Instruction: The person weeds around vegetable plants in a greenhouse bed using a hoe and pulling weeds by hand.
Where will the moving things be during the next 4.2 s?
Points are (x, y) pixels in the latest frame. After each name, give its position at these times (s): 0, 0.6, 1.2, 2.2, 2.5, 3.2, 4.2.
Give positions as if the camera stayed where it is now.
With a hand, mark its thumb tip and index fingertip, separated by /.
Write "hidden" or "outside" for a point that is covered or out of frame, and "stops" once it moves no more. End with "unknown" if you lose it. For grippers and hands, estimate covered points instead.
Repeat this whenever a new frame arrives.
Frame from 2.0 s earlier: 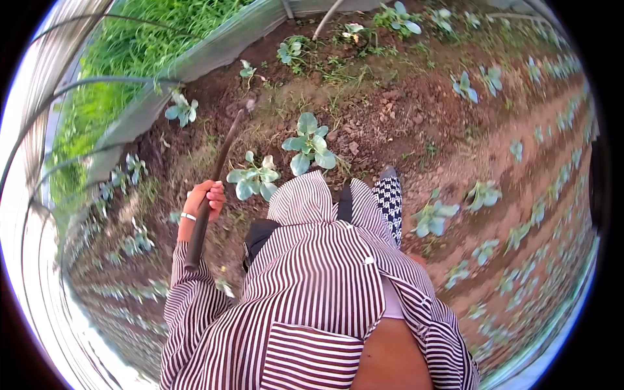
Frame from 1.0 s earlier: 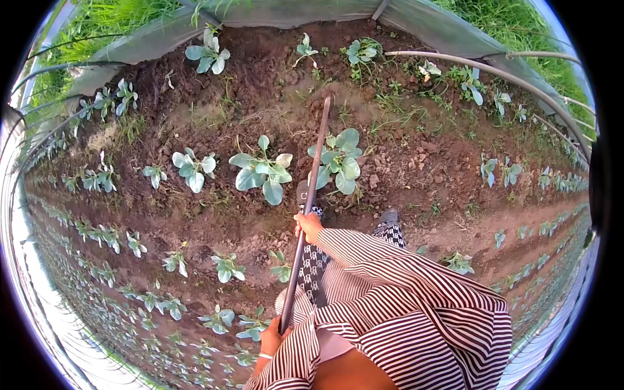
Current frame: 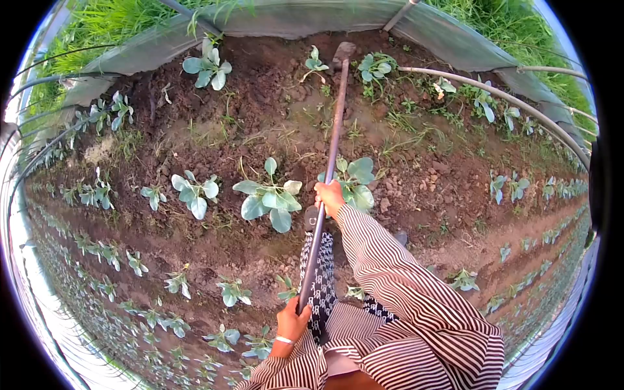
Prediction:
long-handled hoe: (330, 175) (343, 164) (291, 161) (304, 166) (287, 146) (305, 175) (300, 192)
left hand: (309, 307)/(300, 300) (328, 272)/(325, 280) (271, 269)/(270, 266) (345, 300)/(342, 299) (347, 248)/(339, 248) (349, 296)/(340, 295) (333, 322)/(322, 318)
right hand: (315, 187)/(322, 186) (337, 151)/(342, 154) (294, 142)/(296, 147) (298, 179)/(304, 177) (282, 147)/(285, 149) (300, 188)/(304, 189) (295, 208)/(301, 208)

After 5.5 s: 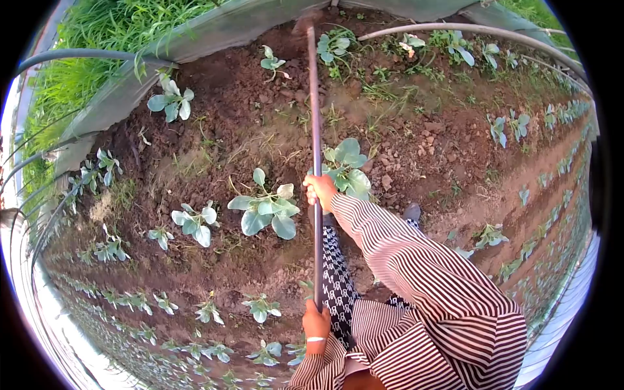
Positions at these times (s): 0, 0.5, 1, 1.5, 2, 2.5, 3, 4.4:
long-handled hoe: (317, 166) (340, 160) (369, 163) (371, 163) (376, 163) (357, 189) (361, 160) (323, 186)
left hand: (325, 306)/(315, 306) (343, 310)/(336, 307) (366, 305)/(356, 298) (372, 309)/(365, 305) (379, 301)/(372, 295) (313, 338)/(305, 337) (299, 288)/(292, 285) (333, 336)/(331, 332)
right hand: (305, 181)/(309, 185) (329, 186)/(334, 189) (355, 179)/(360, 182) (362, 183)/(364, 184) (366, 178)/(370, 179) (335, 222)/(345, 229) (342, 166)/(345, 170) (315, 208)/(323, 205)

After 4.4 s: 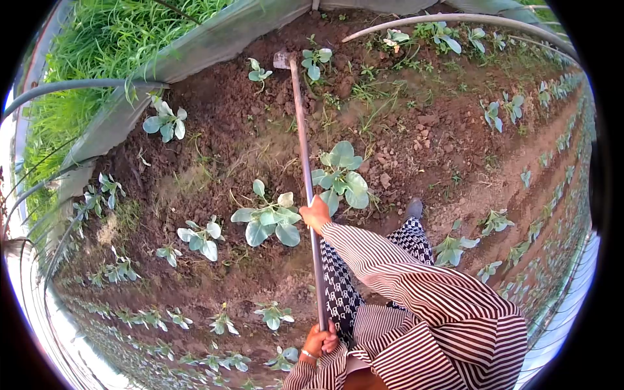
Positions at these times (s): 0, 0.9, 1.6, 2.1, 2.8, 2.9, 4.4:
long-handled hoe: (308, 185) (312, 192) (388, 129) (389, 139) (382, 127) (367, 129) (362, 162)
left hand: (333, 336)/(331, 332) (327, 355)/(322, 355) (367, 269)/(359, 267) (351, 299)/(344, 297) (332, 274)/(327, 272) (331, 262)/(326, 260) (321, 315)/(315, 314)
right hand: (303, 208)/(312, 204) (303, 234)/(308, 235) (374, 132)/(379, 137) (374, 162)/(380, 168) (364, 143)/(367, 149) (351, 135)/(352, 139) (343, 185)/(354, 192)

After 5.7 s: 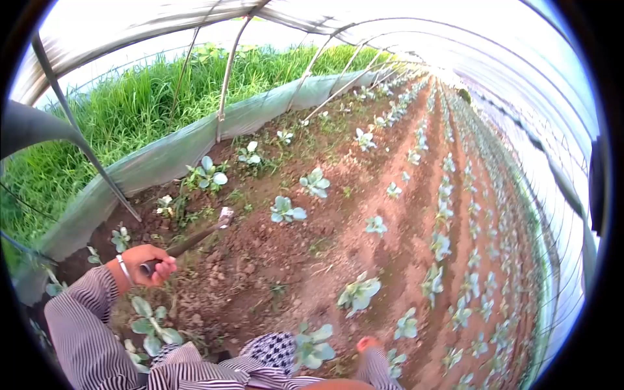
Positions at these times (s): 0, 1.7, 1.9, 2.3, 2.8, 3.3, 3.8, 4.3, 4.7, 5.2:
long-handled hoe: (190, 242) hidden (281, 172) (284, 171) (318, 171) (291, 216) (256, 222) (259, 237) (240, 205) (251, 224)

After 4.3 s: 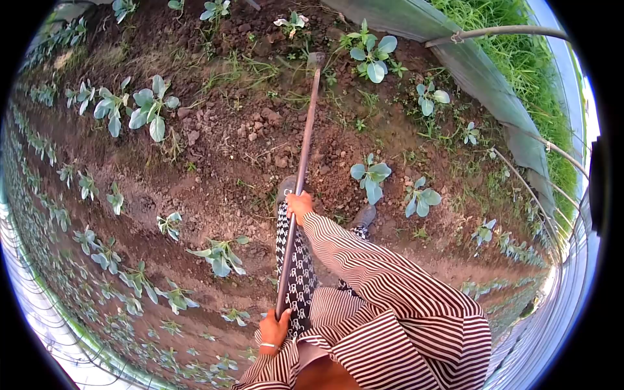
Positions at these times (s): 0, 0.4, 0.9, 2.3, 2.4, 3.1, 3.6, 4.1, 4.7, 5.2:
long-handled hoe: (300, 180) (332, 134) (314, 160) (324, 133) (325, 126) (323, 151) (335, 146) (322, 162) (299, 139) (309, 108)
left hand: (289, 310)/(277, 313) (301, 265)/(299, 275) (293, 292)/(292, 305) (298, 257)/(288, 261) (305, 251)/(295, 256) (315, 273)/(305, 279) (314, 266)/(309, 277) (289, 295)/(285, 303) (283, 262)/(281, 271) (305, 189)/(301, 192)
right hand: (287, 193)/(292, 194) (320, 137)/(326, 137) (304, 175)/(310, 174) (310, 142)/(314, 143) (312, 137)/(315, 140) (311, 160)/(314, 161) (323, 156)/(328, 157) (306, 182)/(312, 181) (313, 139)/(314, 146) (345, 52)/(346, 52)

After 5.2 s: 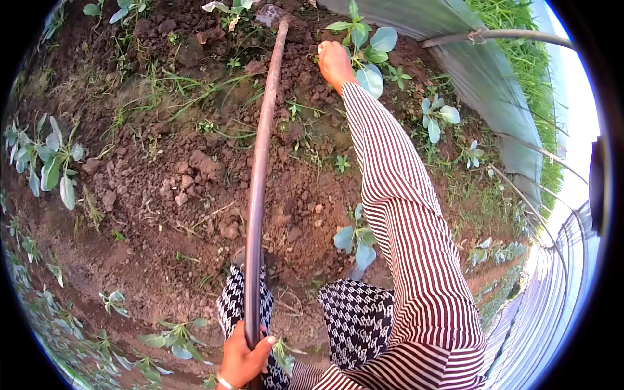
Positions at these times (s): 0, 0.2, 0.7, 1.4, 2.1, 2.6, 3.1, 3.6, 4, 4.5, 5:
long-handled hoe: (259, 166) (267, 158) (276, 159) (269, 152) (263, 150) (258, 144) (268, 151) (308, 247) (276, 218) (274, 275) (397, 257)
tall broad-leaved weed: (351, 19) (351, 19) (351, 38) hidden hidden hidden hidden hidden hidden hidden hidden
left hand: (271, 343)/(264, 345) (278, 322)/(261, 316) (277, 323)/(267, 321) (289, 313)/(277, 310) (290, 314)/(272, 307) (285, 316)/(267, 303) (299, 310)/(287, 309) (323, 387)/(306, 377) outside outside outside
right hand: (323, 47)/(324, 50) (324, 35)/(325, 34) (339, 52)/(341, 54) (323, 94)/(328, 104) (332, 80)/(334, 85) (366, 100)/(367, 95) (384, 102)/(385, 104) (291, 229)/(292, 233) (246, 224)/(259, 240) (236, 352)/(254, 357) (377, 254)/(381, 264)

